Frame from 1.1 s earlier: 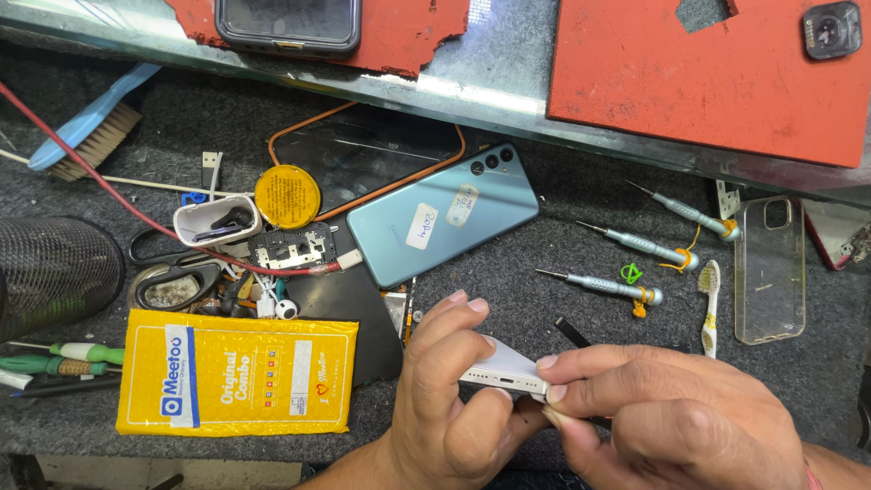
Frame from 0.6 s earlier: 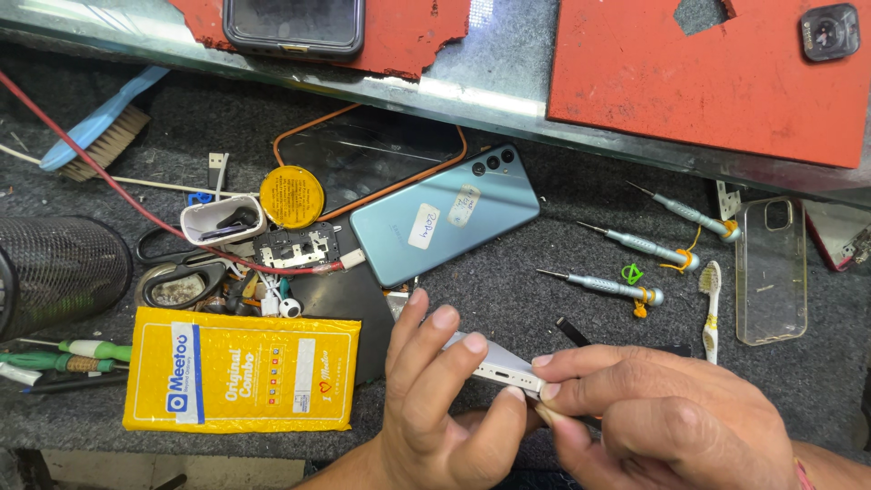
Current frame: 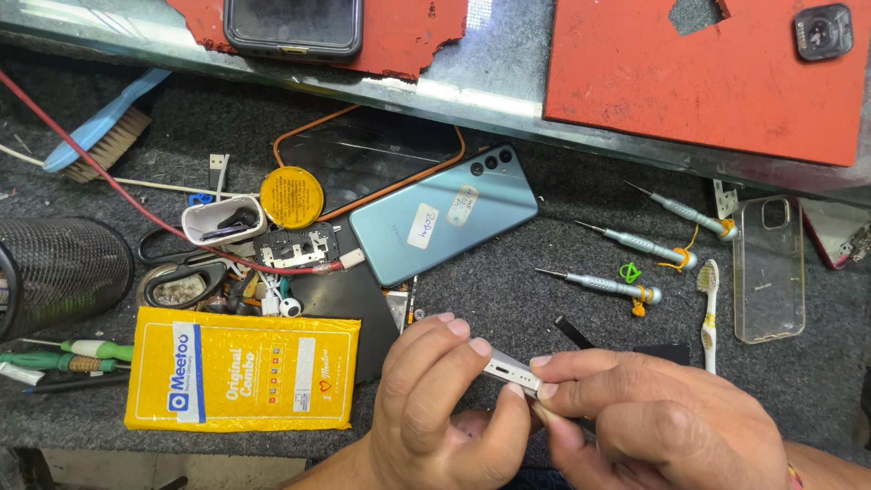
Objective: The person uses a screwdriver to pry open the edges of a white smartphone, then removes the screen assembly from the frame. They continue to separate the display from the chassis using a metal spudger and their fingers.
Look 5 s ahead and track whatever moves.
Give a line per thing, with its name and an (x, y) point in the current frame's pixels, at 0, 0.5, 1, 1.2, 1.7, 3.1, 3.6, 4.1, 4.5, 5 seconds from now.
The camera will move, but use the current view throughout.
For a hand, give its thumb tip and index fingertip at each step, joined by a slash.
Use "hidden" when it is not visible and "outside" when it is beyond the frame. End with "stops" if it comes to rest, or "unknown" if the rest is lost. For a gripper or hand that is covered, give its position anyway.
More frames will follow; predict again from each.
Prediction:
white smartphone: (501, 367) (493, 365) (499, 371) (497, 373) (482, 367) (449, 364) (447, 358) (443, 353) (478, 355) (537, 375)
thin metal prying blade: (538, 407) (606, 386) (546, 330) (527, 313) stops
left hand: (524, 379)/(517, 388) (541, 364)/(500, 376) (551, 375)/(508, 390) (542, 380)/(504, 395) (541, 374)/(490, 392) (485, 409)/(437, 403) (503, 387)/(425, 388) (502, 376)/(426, 377) (537, 378)/(484, 379) (585, 421)/(552, 400)
right hand: (544, 408)/(601, 417) (602, 384)/(638, 392) (548, 421)/(610, 425) (542, 429)/(616, 445) (535, 429)/(591, 424) (505, 396)/(549, 401) (496, 379)/(539, 379) (498, 373)/(531, 374) (554, 391)/(589, 388) (574, 426)/(620, 435)

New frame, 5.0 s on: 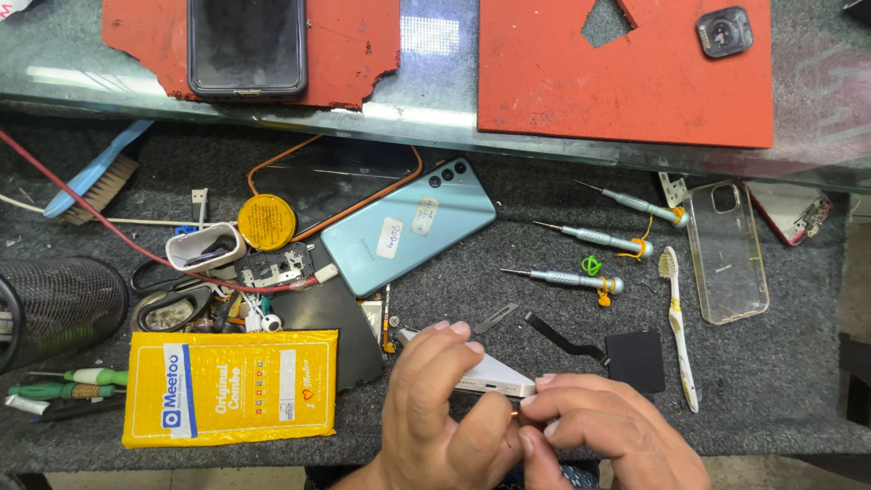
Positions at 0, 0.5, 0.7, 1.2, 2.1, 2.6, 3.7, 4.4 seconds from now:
white smartphone: (483, 372) (516, 362) (517, 355) (514, 340) (487, 331) (480, 335) (469, 341) (470, 349)
left hand: (534, 412)/(495, 393) (553, 368)/(495, 326) (551, 367)/(517, 318) (554, 358)/(557, 311) (532, 349)/(542, 285) (512, 358)/(525, 289) (454, 377)/(439, 340) (454, 382)/(442, 348)
right hand: (521, 417)/(556, 420) (567, 399)/(598, 403) (572, 395)/(606, 395) (588, 378)/(628, 381) (561, 336)/(602, 333) (560, 338)/(578, 335) (521, 362)/(514, 346) (478, 391)/(472, 371)

